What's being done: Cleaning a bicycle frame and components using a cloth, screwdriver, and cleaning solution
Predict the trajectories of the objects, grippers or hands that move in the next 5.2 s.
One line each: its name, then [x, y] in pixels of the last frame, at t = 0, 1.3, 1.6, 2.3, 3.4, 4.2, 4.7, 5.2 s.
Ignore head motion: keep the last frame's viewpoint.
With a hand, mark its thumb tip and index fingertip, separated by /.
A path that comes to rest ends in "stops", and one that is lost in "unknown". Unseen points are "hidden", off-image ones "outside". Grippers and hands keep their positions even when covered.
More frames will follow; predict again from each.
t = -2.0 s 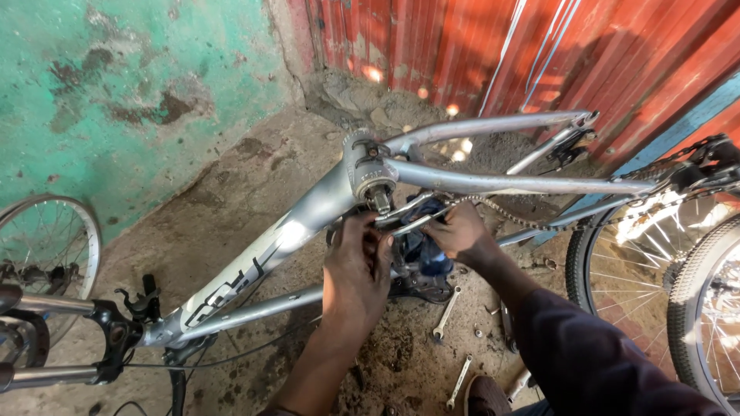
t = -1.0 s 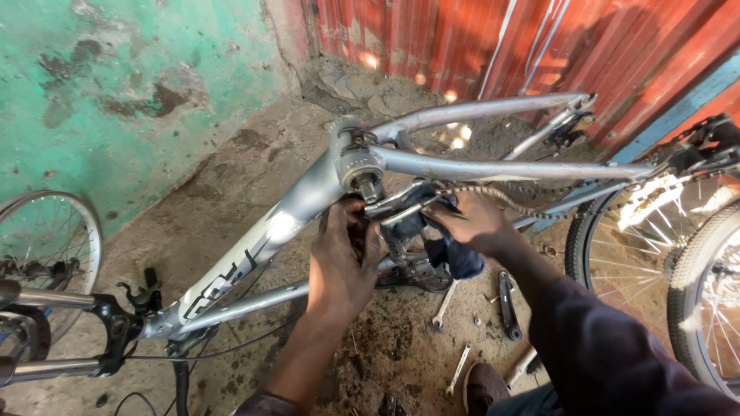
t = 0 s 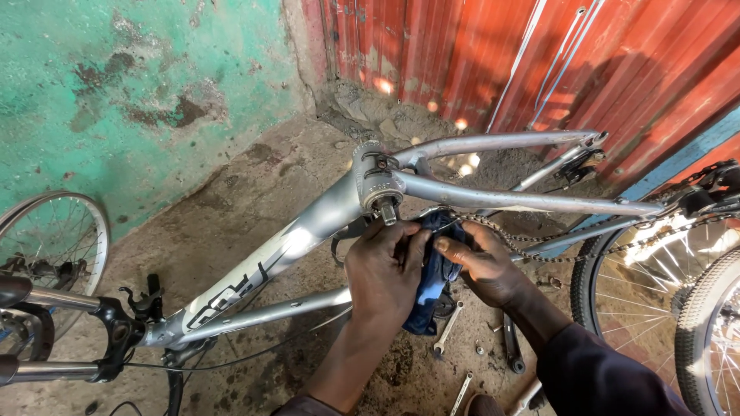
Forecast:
dark blue cloth: [432, 277] [434, 247] [406, 256] [460, 240] [452, 241] [447, 364] [408, 268] [411, 266]
left hand: [424, 230]/[417, 226] [371, 246]/[362, 242] [370, 251]/[364, 262] [369, 248]/[378, 261] [346, 256]/[345, 260] [389, 330]/[380, 319] [326, 227]/[290, 204] [343, 227]/[306, 208]
right hand: [439, 243]/[436, 234] [446, 276]/[444, 265] [409, 288]/[402, 301] [487, 235]/[471, 261] [480, 227]/[469, 249] [473, 325]/[448, 334] [395, 291]/[400, 267] [394, 285]/[404, 263]

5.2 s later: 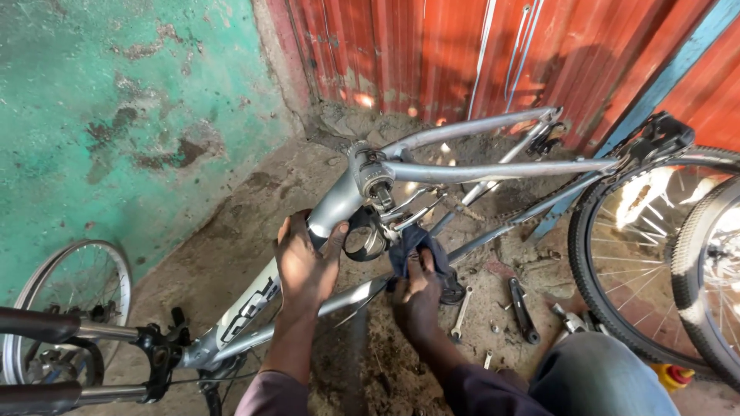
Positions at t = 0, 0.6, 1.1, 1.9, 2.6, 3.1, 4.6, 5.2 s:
dark blue cloth: [414, 252] [384, 274] [407, 254] [391, 275] [415, 244] [406, 268] [402, 283] [388, 275]
left hand: [349, 221]/[314, 212] [352, 224]/[325, 218] [356, 226]/[327, 218] [352, 220]/[318, 213] [342, 234]/[314, 216] [343, 232]/[311, 214] [416, 281]/[425, 274] [416, 251]/[416, 244]
right hand: [402, 271]/[408, 251] [401, 254]/[400, 239] [417, 259]/[415, 247] [411, 253]/[420, 259] [443, 263]/[421, 243] [409, 263]/[402, 241] [408, 279]/[404, 290] [466, 185]/[478, 154]

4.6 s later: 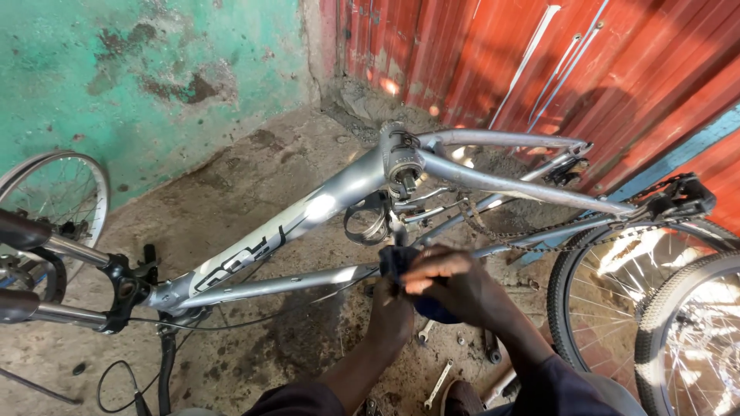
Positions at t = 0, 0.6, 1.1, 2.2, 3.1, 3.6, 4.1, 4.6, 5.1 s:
dark blue cloth: [407, 275] [389, 264] [417, 232] [437, 273] [429, 309] [432, 282] [427, 247] [404, 264] [397, 254]
silver bicycle frame: [365, 176] [365, 176] [365, 178] [364, 176] [356, 177] [356, 177] [347, 182] [306, 185] [310, 184]
left hand: [420, 276]/[430, 271] [422, 247]/[424, 240] [433, 240]/[430, 241] [404, 226]/[427, 238] [410, 265]/[417, 266] [430, 246]/[421, 250] [339, 161]/[332, 166] [306, 179]/[303, 167] [314, 184]/[306, 159]
right hand: [418, 272]/[409, 282] [501, 193]/[520, 165] [477, 186]/[502, 172] [489, 194]/[505, 171] [443, 269]/[421, 282] [461, 259]/[438, 267] [416, 255]/[409, 254] [388, 266]/[377, 268] [388, 264]/[390, 257]

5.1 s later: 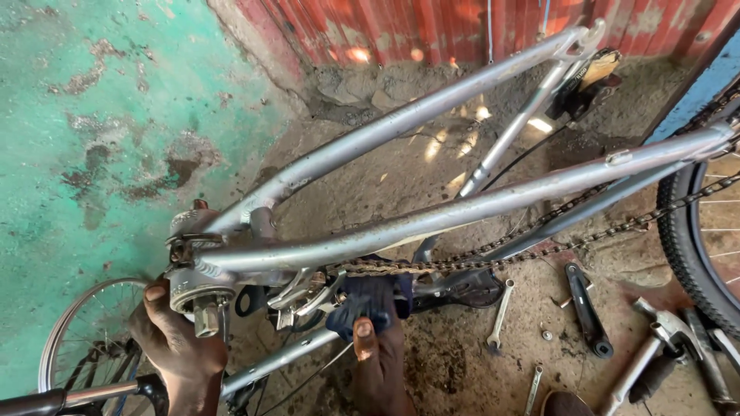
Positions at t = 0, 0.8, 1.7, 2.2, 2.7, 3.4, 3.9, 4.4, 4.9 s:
dark blue cloth: [370, 303] [372, 283] [377, 307] [363, 320] [377, 300] [361, 311] [384, 298] [373, 317] [367, 308]
left hand: [193, 293]/[156, 279] [144, 291]/[179, 277] [145, 286]/[185, 277] [145, 284]/[189, 279] [143, 289]/[199, 289] [143, 290]/[200, 284] [139, 284]/[196, 286] stops
right hand: [360, 322]/[362, 310] [371, 280]/[357, 294] [353, 291]/[362, 280] [343, 281]/[341, 297] [376, 277]/[373, 277] [332, 273]/[348, 284] [408, 265]/[405, 269] [362, 285]/[358, 272] [377, 267]/[363, 266]

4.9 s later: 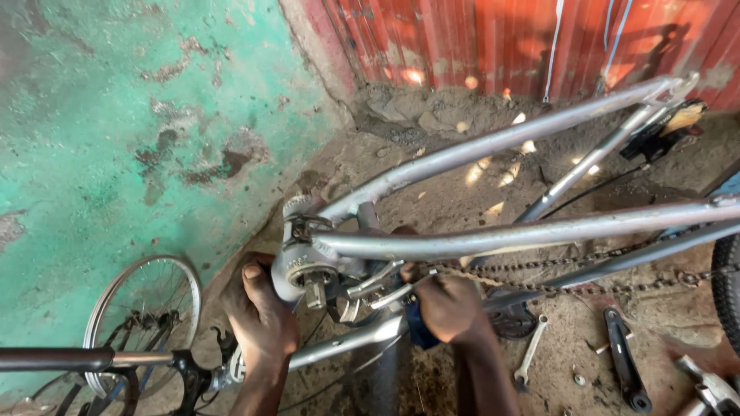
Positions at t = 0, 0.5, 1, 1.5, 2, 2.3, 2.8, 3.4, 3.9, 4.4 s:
dark blue cloth: [419, 321] [419, 321] [429, 324] [422, 324] [419, 326] [433, 317] [430, 319] [439, 312] [424, 319] [424, 398]
silver bicycle frame: [291, 273] [286, 273] [284, 275] [291, 274] [281, 274] [277, 274] [276, 272] [295, 271] [294, 272] [281, 273]
left hand: [249, 263]/[284, 277] [245, 267]/[281, 278] [242, 278]/[276, 285] [242, 273]/[281, 271] [234, 280]/[272, 284] [230, 282]/[268, 288] [230, 283]/[272, 288] [252, 277]/[285, 283] [252, 277]/[281, 284] [239, 283]/[269, 284]
right hand: [431, 284]/[421, 281] [409, 267]/[408, 285] [401, 259]/[383, 273] [404, 242]/[376, 255] [410, 265]/[393, 270] [444, 266]/[434, 255] [434, 259]/[423, 252] [428, 256]/[412, 258] [413, 265]/[406, 259] [452, 315]/[446, 312]

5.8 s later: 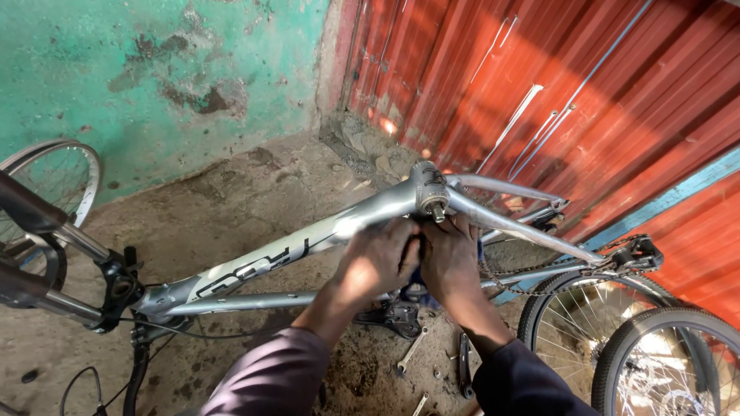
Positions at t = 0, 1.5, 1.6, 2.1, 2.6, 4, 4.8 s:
dark blue cloth: [423, 283] [409, 273] [411, 276] [407, 275] [409, 274] [399, 271] [399, 268]
left hand: [413, 245]/[407, 235] [402, 224]/[381, 195] stops
right hand: [422, 253]/[418, 236] [426, 242]/[422, 233] [420, 242]/[421, 232] [420, 237]/[424, 237] [428, 230]/[438, 241] [408, 250]/[416, 240] [409, 244]/[413, 229]

